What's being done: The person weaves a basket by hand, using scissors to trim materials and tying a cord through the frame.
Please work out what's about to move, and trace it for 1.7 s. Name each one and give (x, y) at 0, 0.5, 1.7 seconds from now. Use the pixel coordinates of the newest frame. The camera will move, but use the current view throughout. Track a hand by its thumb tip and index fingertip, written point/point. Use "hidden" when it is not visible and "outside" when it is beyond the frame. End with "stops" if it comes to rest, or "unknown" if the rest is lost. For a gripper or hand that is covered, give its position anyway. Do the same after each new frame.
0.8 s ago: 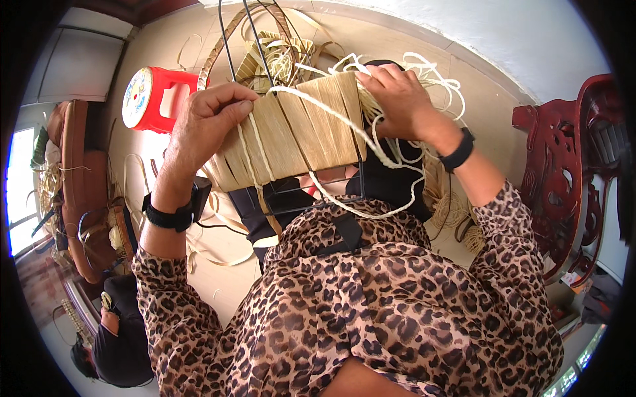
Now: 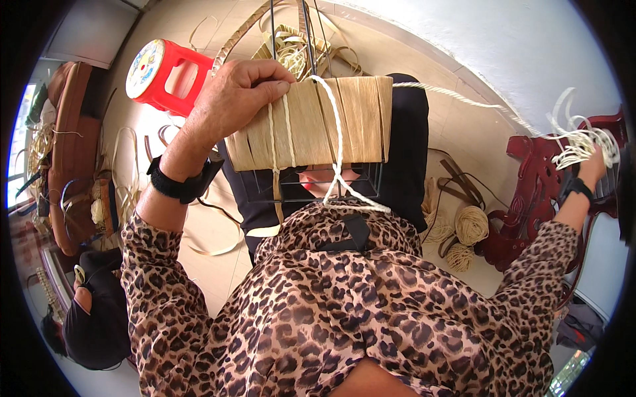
bundle of white cord: (581, 141) (392, 84) (483, 88)
wire basket frame wrapped in tan strips: (310, 123) (308, 127) (331, 129)
left hand: (290, 76)/(295, 74) (286, 80)/(291, 79) (315, 72)/(319, 69)
right hand: (587, 130)/(588, 132) (405, 101)/(408, 65) (485, 62)/(485, 48)

